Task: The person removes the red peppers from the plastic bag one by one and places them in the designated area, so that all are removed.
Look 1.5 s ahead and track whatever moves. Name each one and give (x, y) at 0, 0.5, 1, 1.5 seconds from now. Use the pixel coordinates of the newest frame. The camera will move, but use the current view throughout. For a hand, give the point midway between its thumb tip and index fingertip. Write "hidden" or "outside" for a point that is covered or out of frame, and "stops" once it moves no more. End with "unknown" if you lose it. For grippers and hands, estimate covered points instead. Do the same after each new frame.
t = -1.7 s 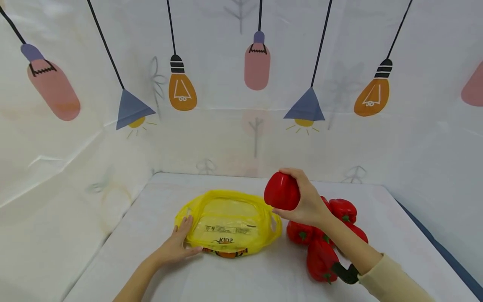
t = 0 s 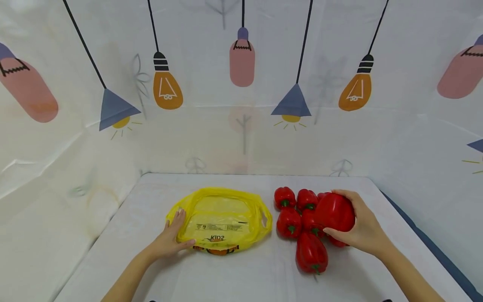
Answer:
red bell pepper: (335, 214) (343, 238) (338, 255) (334, 259)
right hand: (333, 214) (341, 244) (333, 260) (328, 262)

